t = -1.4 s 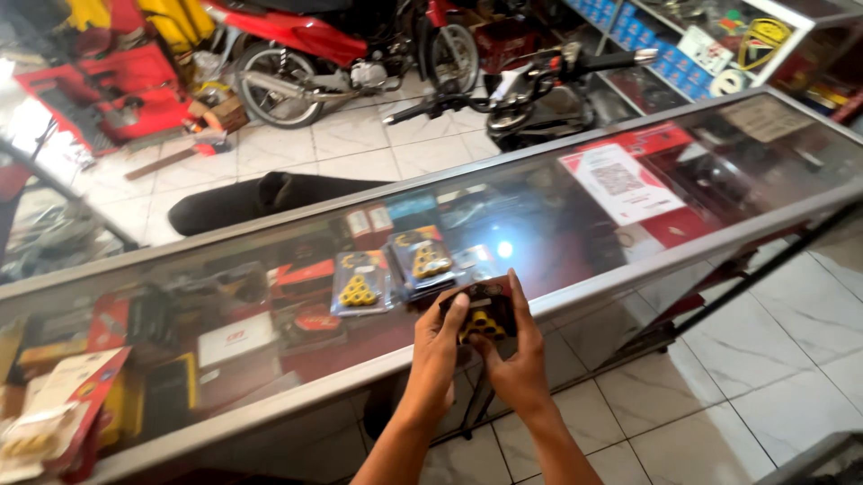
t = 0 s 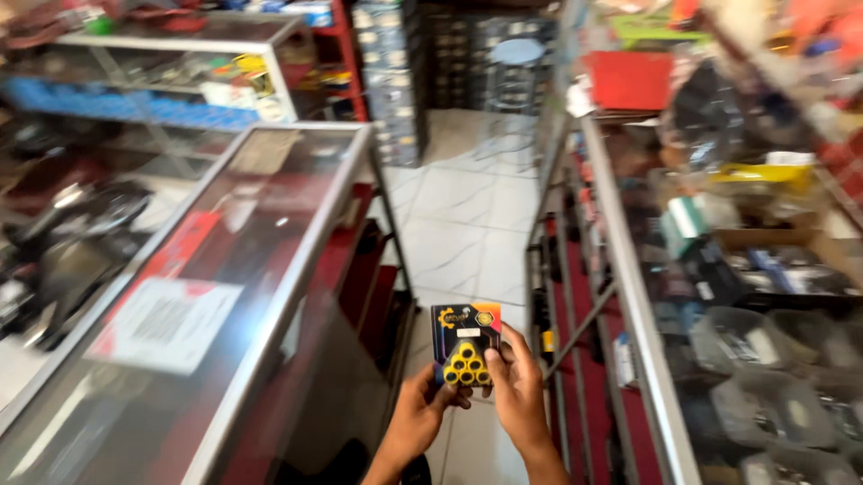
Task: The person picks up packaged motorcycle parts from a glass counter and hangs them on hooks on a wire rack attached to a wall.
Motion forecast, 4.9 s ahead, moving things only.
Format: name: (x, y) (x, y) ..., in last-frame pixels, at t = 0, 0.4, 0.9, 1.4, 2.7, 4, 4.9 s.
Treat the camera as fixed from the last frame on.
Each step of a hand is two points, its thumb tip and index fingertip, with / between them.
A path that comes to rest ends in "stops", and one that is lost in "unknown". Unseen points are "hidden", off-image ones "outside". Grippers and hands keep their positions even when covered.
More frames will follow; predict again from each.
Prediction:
blister packs of yellow roller weights: (467, 348) (518, 292) (520, 208) (523, 149) (524, 63) outside outside
left hand: (455, 382)/(463, 374) (513, 299)/(511, 287) (516, 208)/(516, 204) (521, 146)/(521, 147) (530, 39)/(527, 47) outside outside
right hand: (489, 351)/(492, 321) (540, 298)/(543, 284) (537, 213)/(541, 207) (538, 154)/(540, 151) (536, 73)/(538, 71) outside outside

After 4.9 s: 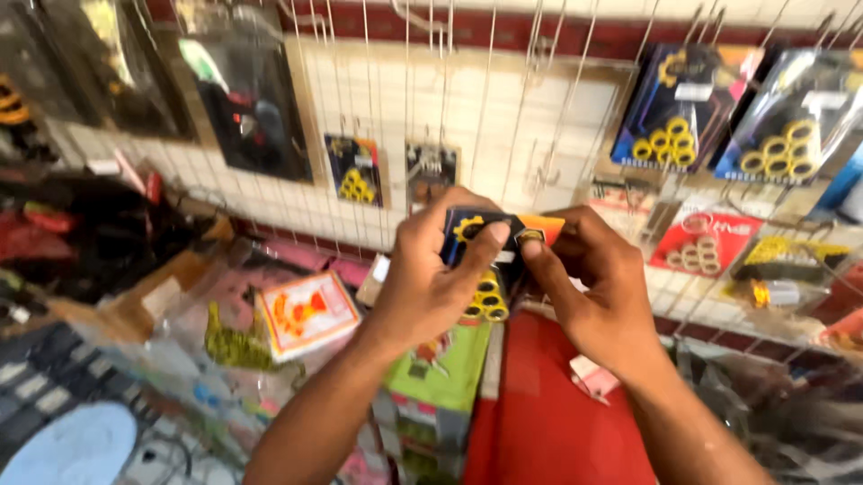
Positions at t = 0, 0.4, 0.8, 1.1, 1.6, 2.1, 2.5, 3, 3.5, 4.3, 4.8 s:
blister packs of yellow roller weights: (494, 263) (474, 84) (515, 77) (523, 79) (513, 87) (522, 97) (527, 95) (527, 86) stops
left hand: (504, 227)/(492, 219) (491, 47)/(474, 31) (531, 34)/(525, 14) (533, 35)/(527, 35) (518, 39)/(518, 42) (532, 40)/(537, 34) (532, 46)/(526, 35) (524, 41)/(514, 22) (521, 58)/(516, 10) (508, 123)/(520, 81) (491, 126)/(519, 82)
right hand: (533, 248)/(539, 240) (515, 48)/(527, 61) (550, 31)/(554, 42) (555, 33)/(567, 48) (544, 38)/(555, 49) (556, 42)/(555, 39) (554, 50)/(564, 46) (547, 70)/(544, 24) (542, 83)/(533, 34) (545, 136)/(530, 84) (542, 142)/(531, 85)

